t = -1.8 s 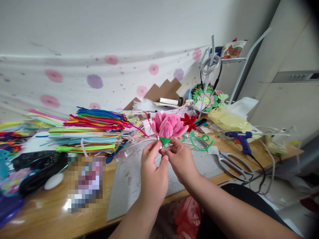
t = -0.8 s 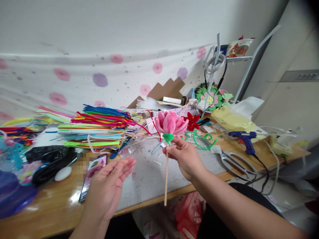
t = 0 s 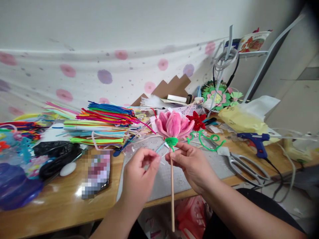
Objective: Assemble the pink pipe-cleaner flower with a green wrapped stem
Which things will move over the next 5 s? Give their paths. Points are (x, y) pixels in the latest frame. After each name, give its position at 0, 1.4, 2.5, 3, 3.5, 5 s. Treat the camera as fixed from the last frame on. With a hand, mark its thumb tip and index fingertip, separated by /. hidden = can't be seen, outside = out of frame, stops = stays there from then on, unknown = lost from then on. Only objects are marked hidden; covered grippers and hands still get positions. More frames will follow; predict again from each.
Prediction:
pink pipe-cleaner flower on a wooden stick: (172, 131) (171, 137) (186, 133) (191, 123) (187, 123) (185, 125)
left hand: (158, 156)/(156, 157) (147, 153)/(147, 159) (135, 153)/(134, 164) (150, 167)/(144, 170) (163, 143)/(158, 157) (170, 151)/(165, 152)
right hand: (170, 153)/(173, 146) (171, 159)/(173, 152) (187, 157)/(188, 153) (191, 142)/(193, 138) (189, 138)/(190, 135) (187, 140)/(187, 137)

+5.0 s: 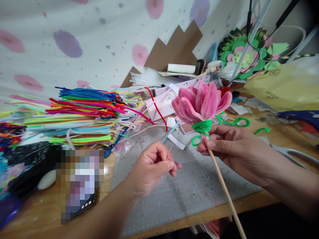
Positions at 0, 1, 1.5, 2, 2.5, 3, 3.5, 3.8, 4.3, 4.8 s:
pink pipe-cleaner flower on a wooden stick: (201, 112) (201, 114) (200, 115) (199, 115) stops
left hand: (176, 163)/(167, 164) (175, 161)/(169, 161) (179, 165)/(165, 165) (176, 159)/(173, 159) (176, 162)/(169, 163) (182, 168)/(170, 152) (158, 142)/(182, 145) (174, 156)/(180, 140) (175, 154)/(174, 152) (170, 157)/(167, 149)
right hand: (207, 142)/(206, 135) (206, 144)/(204, 135) (206, 146)/(205, 136) (205, 145)/(203, 135) (205, 146)/(204, 137) (203, 148)/(201, 138) (205, 148)/(200, 138) (204, 148)/(200, 137) (205, 146)/(201, 137) (205, 147)/(203, 138)

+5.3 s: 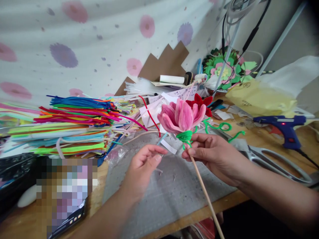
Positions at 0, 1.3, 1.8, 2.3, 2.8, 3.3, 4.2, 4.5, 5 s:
pink pipe-cleaner flower on a wooden stick: (183, 123) (155, 138) (150, 136) (152, 136) (153, 138) (149, 137) (154, 139) (154, 139) (151, 136)
left hand: (160, 156)/(162, 149) (154, 147)/(149, 142) (153, 145)/(152, 144) (152, 146)/(151, 145) (157, 149)/(153, 148) (152, 146)/(150, 148) (157, 153)/(152, 152) (158, 152)/(152, 151) (150, 147)/(152, 146)
right hand: (188, 151)/(187, 142) (166, 164)/(165, 144) (159, 163)/(159, 142) (164, 153)/(163, 150) (164, 151)/(165, 153) (166, 152)/(161, 152) (165, 159)/(163, 155) (164, 154)/(162, 152) (168, 152)/(164, 153)

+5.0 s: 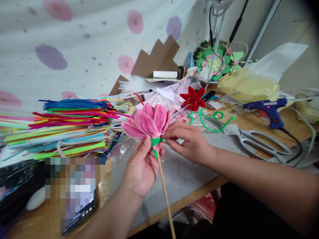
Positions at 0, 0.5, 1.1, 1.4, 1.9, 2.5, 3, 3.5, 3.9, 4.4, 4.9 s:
left hand: (150, 139)/(152, 138) (156, 139)/(156, 138) (158, 141)/(155, 139) (156, 142)/(152, 143) (161, 145)/(152, 140) (163, 146)/(155, 140) (153, 141)/(149, 142) (146, 138)/(145, 139) (155, 142)/(150, 144) (153, 142)/(148, 142) (153, 141)/(147, 142)
right hand: (167, 140)/(163, 142) (168, 138)/(167, 140) (167, 140)/(165, 142) (166, 142)/(161, 141) (166, 142)/(166, 146) (164, 143)/(167, 147) (161, 140)/(162, 145) (164, 140)/(158, 140) (163, 140)/(162, 142) (162, 148)/(157, 141) (157, 151)/(156, 149)

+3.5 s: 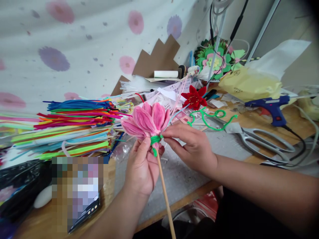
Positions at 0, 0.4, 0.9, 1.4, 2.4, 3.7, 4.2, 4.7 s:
pink pipe-cleaner flower on a wooden stick: (150, 125) (154, 128) (151, 130) (149, 129) (144, 124) (145, 127) (145, 127) (144, 125)
blue hot glue gun: (272, 107) (272, 107) (272, 107) (272, 107) (272, 103) (200, 148) (225, 140) (276, 102)
left hand: (149, 137)/(148, 138) (158, 140)/(153, 142) (156, 140)/(151, 141) (156, 140)/(150, 140) (150, 133)/(145, 134) (149, 138)/(146, 139) stops
right hand: (167, 138)/(161, 138) (166, 138)/(165, 140) (165, 146)/(160, 139) (161, 148)/(159, 147) (272, 107)/(278, 111) (194, 155)/(200, 162) (206, 150)/(205, 145) (263, 100)/(261, 102)

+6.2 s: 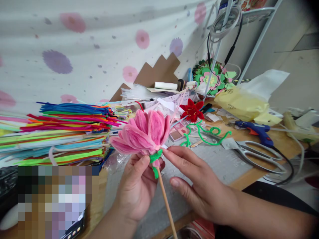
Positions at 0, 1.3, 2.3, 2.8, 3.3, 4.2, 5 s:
pink pipe-cleaner flower on a wooden stick: (148, 139) (147, 141) (146, 135) (144, 134) (143, 134) (151, 133) (146, 136)
left hand: (150, 155)/(148, 155) (154, 154)/(148, 149) (146, 148)/(148, 146) (140, 148)/(154, 148) (144, 147)/(149, 150) (154, 151)/(162, 155) (142, 151)/(159, 154)
right hand: (172, 183)/(161, 152) (167, 176)/(156, 157) (159, 195)/(169, 207) (153, 207)/(156, 217) (157, 200)/(159, 214) (156, 192)/(153, 199) (156, 197)/(149, 206)

